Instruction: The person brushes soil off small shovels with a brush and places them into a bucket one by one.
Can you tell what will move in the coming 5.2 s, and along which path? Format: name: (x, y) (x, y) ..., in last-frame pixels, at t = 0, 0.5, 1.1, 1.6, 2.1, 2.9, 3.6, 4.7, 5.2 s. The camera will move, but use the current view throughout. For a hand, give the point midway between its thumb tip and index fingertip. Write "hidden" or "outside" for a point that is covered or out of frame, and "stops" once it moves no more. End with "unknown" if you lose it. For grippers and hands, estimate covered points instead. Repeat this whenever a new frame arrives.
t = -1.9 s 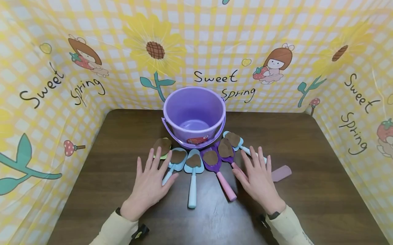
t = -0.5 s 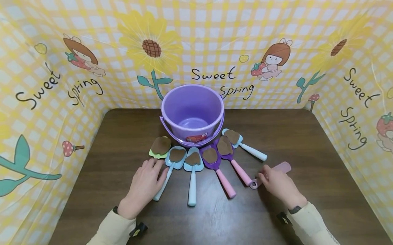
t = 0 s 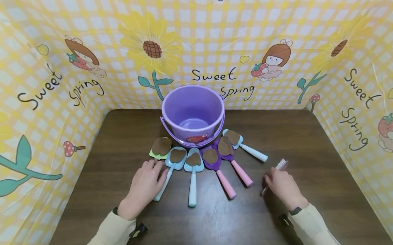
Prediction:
pink brush: (276, 171) (284, 167) (293, 156) (284, 156) (282, 156) (292, 159) (290, 159) (285, 156) (267, 159)
light blue shovel: (243, 146) (243, 146) (243, 146) (243, 146) (243, 146) (243, 146) (246, 144) (240, 148) (235, 156)
brown soil clump: (233, 137) (233, 137) (233, 137) (233, 137) (233, 137) (233, 137) (242, 133) (252, 141) (246, 153)
left hand: (160, 168) (160, 169) (161, 171) (168, 172) (217, 171) (254, 149) (251, 150) (228, 153) (222, 159)
right hand: (260, 177) (277, 171) (284, 165) (281, 165) (276, 164) (282, 168) (280, 170) (274, 164) (258, 165)

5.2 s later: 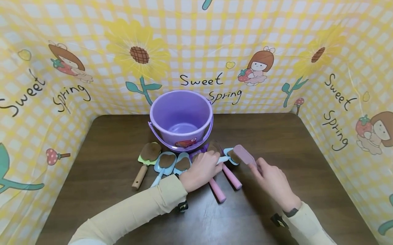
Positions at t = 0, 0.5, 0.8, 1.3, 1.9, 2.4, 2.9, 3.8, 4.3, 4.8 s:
pink brush: (251, 161) (248, 161) (250, 160) (248, 160) (245, 159) (252, 155) (247, 158) (249, 157) (253, 152) (256, 148)
brown soil clump: (234, 156) hidden hidden hidden (242, 148) (239, 152) hidden hidden hidden (243, 147)
right hand: (246, 168) (243, 167) (245, 165) (243, 166) (242, 165) (246, 161) (243, 164) (246, 161) (248, 158) (251, 153)

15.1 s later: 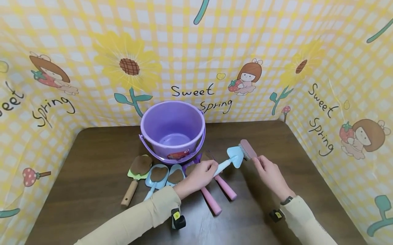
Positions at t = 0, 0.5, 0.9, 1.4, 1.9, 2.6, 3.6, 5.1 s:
pink brush: (253, 156) (256, 157) (254, 158) (253, 159) (250, 161) (251, 162) (249, 162) (245, 166)
light blue shovel: (226, 163) (222, 158) (192, 130) (166, 123) (163, 130) (166, 141) (166, 140) (170, 142)
left hand: (212, 167) (207, 160) (179, 135) (152, 127) (154, 132) (158, 136) (156, 132) (192, 159)
right hand: (247, 161) (250, 162) (249, 163) (248, 164) (245, 166) (247, 167) (245, 168) (241, 171)

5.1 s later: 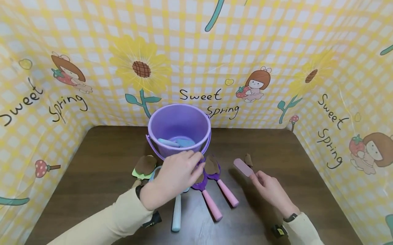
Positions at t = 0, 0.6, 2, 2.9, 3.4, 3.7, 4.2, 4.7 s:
pink brush: (249, 173) (252, 171) (250, 171) (249, 171) (250, 172) (251, 172) (250, 172) (240, 173)
purple shovel with pink handle: (219, 181) (219, 181) (219, 181) (219, 181) (221, 181) (220, 179) (217, 174) (215, 172)
left hand: (196, 162) (211, 182) (220, 187) (225, 186) (227, 187) (218, 188) (210, 181) (207, 175)
right hand: (245, 178) (247, 176) (245, 176) (244, 176) (244, 177) (246, 177) (245, 178) (237, 179)

